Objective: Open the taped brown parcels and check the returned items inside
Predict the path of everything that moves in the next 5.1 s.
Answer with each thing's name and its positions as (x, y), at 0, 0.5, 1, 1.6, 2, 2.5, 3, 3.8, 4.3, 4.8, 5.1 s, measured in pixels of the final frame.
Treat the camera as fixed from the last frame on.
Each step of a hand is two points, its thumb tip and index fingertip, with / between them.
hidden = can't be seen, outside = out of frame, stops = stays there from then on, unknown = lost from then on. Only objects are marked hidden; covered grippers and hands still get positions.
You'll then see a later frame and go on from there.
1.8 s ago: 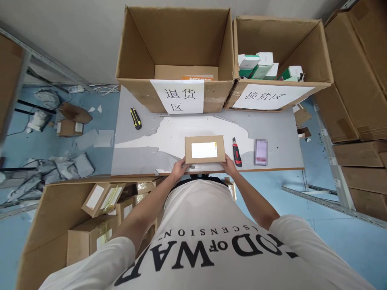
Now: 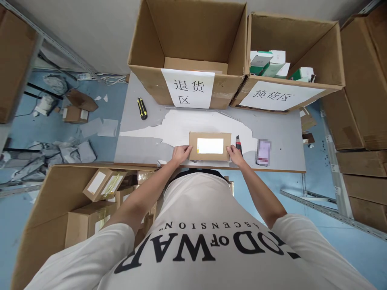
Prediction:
red and black utility knife: (239, 147) (239, 147) (239, 147) (239, 147) (239, 145) (205, 141) (195, 142) (240, 144) (255, 147) (243, 153) (242, 152)
left hand: (191, 147)/(190, 152) (190, 144)/(190, 151) (194, 158)/(193, 154) (194, 146)/(191, 151) (195, 148)/(193, 148) (195, 147)/(192, 144) stops
right hand: (227, 148)/(226, 151) (228, 146)/(225, 150) (222, 159)/(223, 150) (226, 147)/(226, 153) (234, 154)/(241, 147) (217, 148)/(209, 138) (213, 146)/(199, 141) (251, 150)/(237, 143) (260, 156)/(256, 146) (240, 158)/(241, 149) (239, 157)/(241, 149)

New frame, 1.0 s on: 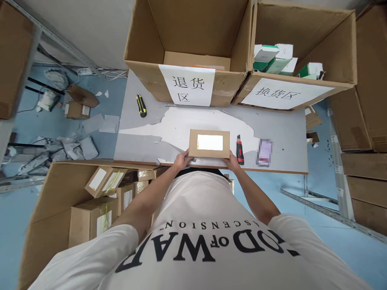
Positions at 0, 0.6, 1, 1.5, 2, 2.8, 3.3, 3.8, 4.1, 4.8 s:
red and black utility knife: (239, 150) (239, 150) (239, 146) (206, 143) (199, 144) (244, 147) (257, 150) (241, 157) (240, 156) (244, 158)
left hand: (193, 158)/(193, 152) (193, 146)/(190, 150) (194, 147)/(192, 147) (195, 146)/(192, 143) stops
right hand: (222, 158)/(223, 149) (226, 147)/(227, 153) (235, 153)/(242, 147) (217, 148)/(209, 138) (212, 146)/(199, 140) (252, 151)/(238, 143) (262, 157)/(257, 146) (240, 159)/(242, 149) (239, 157)/(242, 149) (242, 161)/(241, 151)

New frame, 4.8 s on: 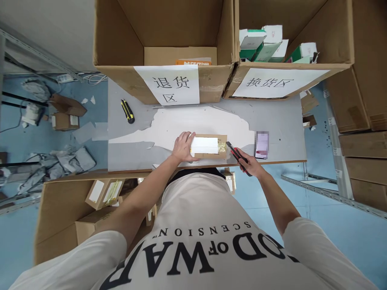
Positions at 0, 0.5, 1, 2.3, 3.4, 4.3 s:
small taped brown cardboard parcel: (209, 146) (209, 145) (209, 146) (205, 146) (201, 141) (203, 140)
red and black utility knife: (239, 158) (239, 171) (237, 159) (234, 160) (218, 119) (223, 158)
left hand: (200, 159)/(196, 133) (199, 159)/(196, 133) (200, 159)/(196, 133) (186, 134)/(187, 131) (193, 163)/(191, 160) (188, 119)/(189, 122)
right hand: (238, 159)/(236, 148) (238, 171)/(235, 160) (236, 159)/(236, 148) (236, 159)/(234, 156) (217, 117)/(217, 117) (225, 155)/(221, 154)

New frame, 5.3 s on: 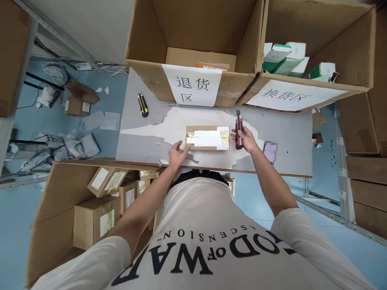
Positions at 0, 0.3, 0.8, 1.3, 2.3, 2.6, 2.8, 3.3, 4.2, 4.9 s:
red and black utility knife: (239, 130) (240, 149) (243, 150) (245, 149) (248, 152) (242, 150) (241, 150) (237, 161) stops
left hand: (190, 147)/(183, 141) (204, 155)/(201, 125) (205, 153)/(204, 127) (205, 152)/(204, 127) (205, 155)/(206, 129) (209, 161)/(209, 145) (208, 163)/(209, 147) (209, 165)/(209, 146) (189, 151)/(190, 134) (188, 149)/(192, 134)
right hand: (237, 130)/(237, 129) (237, 151)/(240, 140) (237, 152)/(239, 140) (240, 155)/(238, 141) (247, 157)/(250, 149) (240, 157)/(242, 148) (240, 152)/(245, 143) (217, 136)/(213, 128) (214, 150)/(213, 145) (220, 156)/(215, 155)

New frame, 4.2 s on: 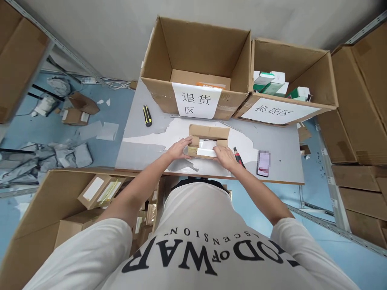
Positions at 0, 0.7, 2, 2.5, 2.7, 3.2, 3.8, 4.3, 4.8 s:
crumpled white packing paper: (207, 145) (207, 145) (207, 145) (203, 146) (201, 146) (206, 146) (170, 142) (167, 148) (165, 153)
left hand: (190, 158)/(192, 143) (190, 156)/(194, 142) (196, 162)/(194, 142) (194, 158)/(188, 138) (188, 146)/(184, 136) (202, 146)/(201, 134) (165, 142)/(165, 139) (170, 144)/(161, 134) (176, 135)/(178, 134)
right hand: (214, 157)/(213, 152) (220, 163)/(215, 162) (223, 160)/(229, 146) (207, 149)/(211, 142) (207, 149)/(209, 142) (212, 143)/(209, 142) (190, 135)/(186, 130) (204, 145)/(200, 146) (210, 140)/(206, 135)

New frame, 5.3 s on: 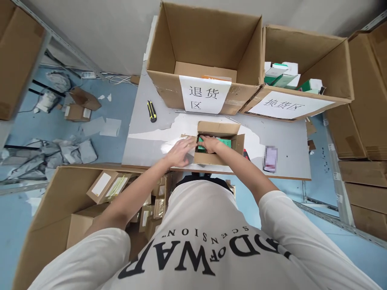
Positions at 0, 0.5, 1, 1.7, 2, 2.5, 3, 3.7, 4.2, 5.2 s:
small taped brown cardboard parcel: (216, 144) (218, 136) (221, 119) stops
green and white product box: (214, 145) (214, 133) (245, 139) (219, 155) (219, 155) (219, 155) (220, 155) (220, 158) (222, 158) (222, 162)
pale blue bottle with shiny lid: hidden hidden hidden hidden hidden hidden (217, 152) (218, 157) (221, 155) (231, 151)
left hand: (189, 157)/(195, 143) (195, 144)/(199, 146) (197, 130)/(204, 130) (214, 169)/(211, 145) (220, 165)/(216, 148) (219, 165)/(217, 148) (216, 160)/(216, 144) (218, 163)/(219, 148) (221, 161)/(221, 150) (223, 164)/(219, 149)
right hand: (207, 151)/(197, 145) (215, 142)/(214, 133) (246, 151)/(256, 141) (221, 164)/(223, 158) (219, 164)/(220, 151) (219, 163)/(220, 149) (222, 173)/(220, 169) (215, 160)/(225, 156) (220, 160)/(226, 152) (237, 155)/(241, 144)

